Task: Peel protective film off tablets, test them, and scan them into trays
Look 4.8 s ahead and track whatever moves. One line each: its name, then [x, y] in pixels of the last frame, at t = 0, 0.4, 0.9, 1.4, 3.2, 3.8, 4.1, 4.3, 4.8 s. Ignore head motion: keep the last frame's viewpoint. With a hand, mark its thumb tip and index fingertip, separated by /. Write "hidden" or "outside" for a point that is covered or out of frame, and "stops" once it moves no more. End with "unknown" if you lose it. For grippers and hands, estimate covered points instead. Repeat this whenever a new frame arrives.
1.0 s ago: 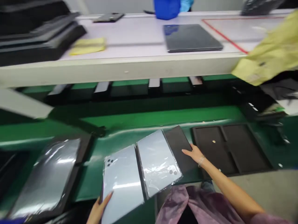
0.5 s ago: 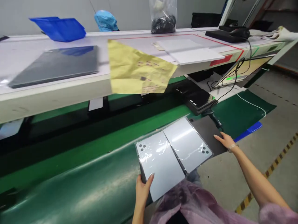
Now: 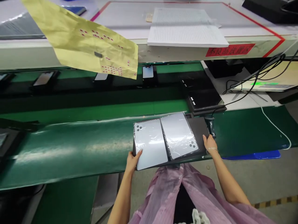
silver-blue tablet with protective film: [179, 135] [180, 136] [182, 134] [226, 130] [252, 149] [153, 167] [140, 177] [137, 177] [135, 178]
left hand: [139, 150]/[135, 152] [148, 141]/[141, 136] [175, 113]/[169, 116] [193, 140]/[187, 135] [196, 111]/[189, 116] [136, 177]/[133, 165] [120, 191]/[121, 176] [116, 191]/[118, 175] [114, 190]/[118, 175]
right hand: [201, 136]/[204, 135] [194, 142]/[198, 138] [195, 144]/[205, 137] [250, 130]/[244, 123] [275, 121]/[260, 116] [144, 94]/[142, 85] [123, 79]/[123, 72] [116, 75]/[117, 68] [116, 76]/[118, 73]

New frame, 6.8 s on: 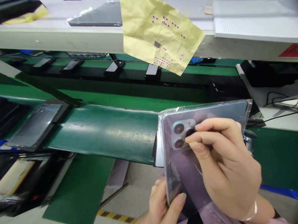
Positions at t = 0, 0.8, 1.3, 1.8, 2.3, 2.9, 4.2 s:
silver-blue tablet with protective film: [203, 165] [207, 165] [211, 170] [207, 166] [207, 168] [179, 156] [215, 145]
silver-blue tablet with protective film: [160, 143] [160, 143] [160, 143] [160, 143] [160, 143] hidden [181, 143]
left hand: [180, 197]/[180, 176] [183, 192]/[184, 178] [185, 197]/[188, 188] [182, 188]/[186, 176] [187, 187]/[191, 181] [169, 158]/[164, 152] [172, 138]/[163, 136]
right hand: [196, 137]/[187, 144] [209, 123]/[211, 108] unknown

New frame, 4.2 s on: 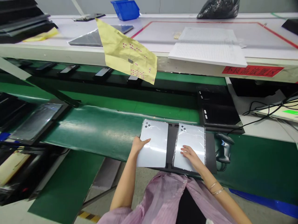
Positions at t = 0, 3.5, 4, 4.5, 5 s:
silver-blue tablet with protective film: [190, 148] [202, 140] stops
silver-blue tablet with protective film: [153, 144] [222, 144] [206, 156] [195, 156] [192, 153]
right hand: [183, 151]/[182, 147] [263, 185]/[266, 170] [255, 180]/[260, 171] [234, 172]/[237, 167] [218, 163]/[217, 161]

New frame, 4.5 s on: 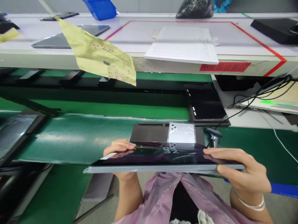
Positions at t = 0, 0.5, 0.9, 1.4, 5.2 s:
silver-blue tablet with protective film: [165, 157] [168, 153] [174, 156] [174, 160] [179, 150]
left hand: [126, 155]/[126, 151] [135, 161]/[140, 155] [145, 167]/[146, 159] [161, 165]/[134, 176] unknown
right hand: [213, 166]/[214, 162] [199, 159]/[195, 158] [198, 176]/[185, 170] [201, 164]/[209, 164] [221, 159]/[220, 161]

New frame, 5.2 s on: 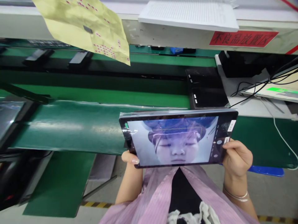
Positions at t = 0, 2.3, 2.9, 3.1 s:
silver-blue tablet with protective film: [179, 138] [170, 138] [174, 141] [176, 142]
right hand: [223, 147]/[223, 149] [207, 138]/[211, 126] [209, 134]/[209, 126] [210, 136]/[209, 128]

